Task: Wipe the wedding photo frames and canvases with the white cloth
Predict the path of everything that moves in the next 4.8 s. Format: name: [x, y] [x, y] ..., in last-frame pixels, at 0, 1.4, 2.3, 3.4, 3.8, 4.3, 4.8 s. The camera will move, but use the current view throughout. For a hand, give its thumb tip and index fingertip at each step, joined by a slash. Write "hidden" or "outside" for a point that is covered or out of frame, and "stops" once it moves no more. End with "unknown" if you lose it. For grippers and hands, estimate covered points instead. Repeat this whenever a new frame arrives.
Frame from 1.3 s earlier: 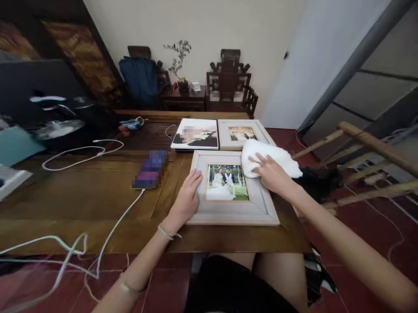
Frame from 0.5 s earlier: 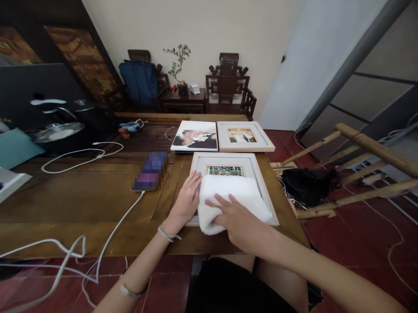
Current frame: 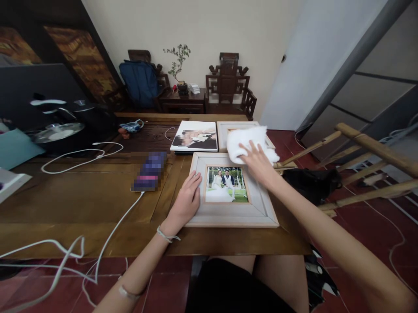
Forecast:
white folded cloth: [250, 146] [254, 219] [252, 188] [251, 192] [247, 189] [245, 171] [229, 195]
right hand: [253, 160]/[237, 157] [265, 248]/[234, 248] [258, 211]/[233, 207] [255, 218]/[231, 212] [252, 215]/[226, 209] [244, 191]/[227, 185] [224, 223]/[209, 218]

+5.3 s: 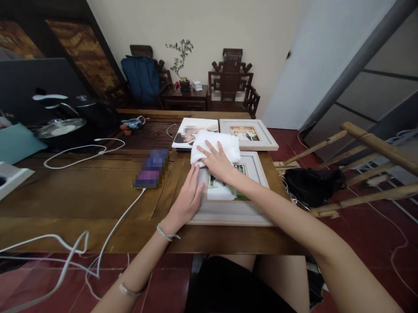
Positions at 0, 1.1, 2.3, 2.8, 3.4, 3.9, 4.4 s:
white folded cloth: [215, 149] [278, 174] [234, 196] [253, 151] [256, 219] [246, 155] [252, 219]
left hand: [203, 184]/[202, 165] [197, 191]/[207, 172] [202, 184]/[207, 173] [205, 185]/[207, 175] stops
right hand: [207, 162]/[202, 162] [276, 191]/[257, 189] [237, 219]/[212, 216] [259, 168]/[240, 167] [265, 251]/[233, 244] [247, 173]/[229, 169] [263, 246]/[229, 244]

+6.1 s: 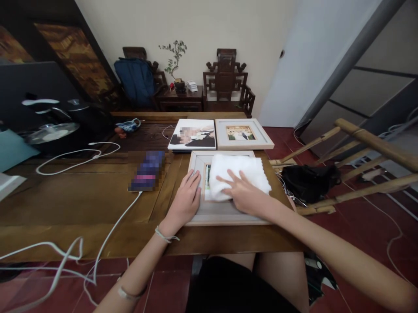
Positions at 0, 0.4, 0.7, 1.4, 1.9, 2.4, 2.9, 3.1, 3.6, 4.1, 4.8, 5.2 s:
white folded cloth: [238, 177] [231, 207] [221, 160] [221, 179] [212, 151] [267, 162] [245, 200] [218, 196] [254, 142] [258, 213] [248, 171] [246, 202]
left hand: [201, 188]/[204, 175] [199, 186]/[203, 174] [200, 185]/[198, 167] [194, 181]/[198, 168] [194, 190]/[205, 178] [193, 189]/[204, 176] [197, 184]/[204, 174] [192, 180]/[199, 170] [198, 186]/[204, 178] [193, 189]/[204, 179] stops
right hand: [239, 196]/[219, 192] [233, 238]/[210, 232] [214, 177]/[204, 174] [209, 204]/[202, 202] [206, 165]/[200, 165] [271, 179]/[254, 179] [237, 227]/[222, 222] [200, 224]/[196, 221] [254, 160]/[238, 159] [263, 240]/[239, 236] [245, 192]/[231, 187] [254, 228]/[226, 223]

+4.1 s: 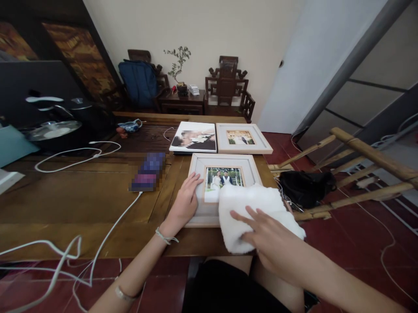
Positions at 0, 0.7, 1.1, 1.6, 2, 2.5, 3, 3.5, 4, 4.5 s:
white folded cloth: [257, 216] [247, 175] [245, 205] [239, 166] [243, 219] [236, 154] [237, 222] [222, 162] [218, 201] [209, 153]
left hand: [193, 191]/[204, 181] [194, 190]/[204, 178] [194, 191]/[203, 178] [195, 190]/[204, 177] [194, 191]/[204, 177] [195, 191]/[204, 177] [194, 191]/[204, 177] [198, 185]/[200, 170] [190, 182]/[197, 171] [196, 189]/[200, 172]
right hand: [261, 243]/[237, 238] [244, 195]/[231, 190] [253, 230]/[225, 225] [240, 184]/[226, 179] [246, 246]/[221, 237] [233, 172]/[219, 166] [236, 256]/[213, 245] [213, 178]/[205, 176] [211, 229]/[202, 226] [205, 166]/[197, 166]

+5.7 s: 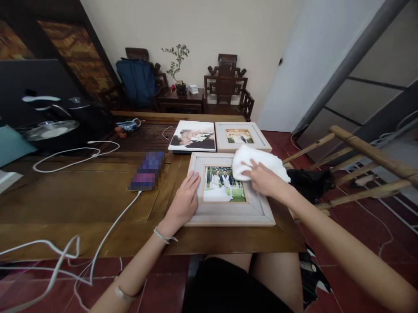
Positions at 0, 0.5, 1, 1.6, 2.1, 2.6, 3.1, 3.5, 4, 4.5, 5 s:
white folded cloth: [259, 164] [268, 190] [226, 202] [244, 145] [243, 211] [241, 156] [231, 209] [219, 166] [252, 156] [271, 206] [247, 158]
right hand: [258, 179]/[240, 173] [264, 211]/[247, 202] [221, 231]/[206, 223] [244, 163]/[230, 162] [252, 242]/[224, 234] [240, 174]/[225, 167] [230, 243]/[212, 233] [211, 183]/[204, 182] [247, 167]/[236, 167] [270, 228]/[248, 226] [246, 176]/[230, 169]

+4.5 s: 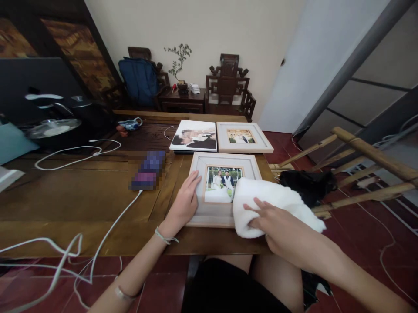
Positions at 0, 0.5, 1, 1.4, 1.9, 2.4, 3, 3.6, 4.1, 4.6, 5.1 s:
white folded cloth: [272, 207] [248, 158] [241, 201] [238, 154] [223, 200] [229, 151] [262, 155] [250, 188] [251, 189] [245, 166] [249, 189]
left hand: [194, 191]/[204, 176] [194, 191]/[204, 179] [194, 190]/[204, 178] [201, 188]/[204, 172] [194, 186]/[199, 169] [201, 190]/[209, 180] [194, 193]/[208, 181] [198, 190]/[206, 178] stops
right hand: [272, 230]/[249, 227] [247, 176]/[231, 169] [246, 226]/[220, 219] [233, 173]/[219, 162] [229, 226]/[207, 227] [230, 168]/[214, 163] [261, 169]/[245, 168] [253, 212]/[229, 206] [252, 210]/[230, 204] [246, 185]/[227, 176] [249, 212]/[227, 206]

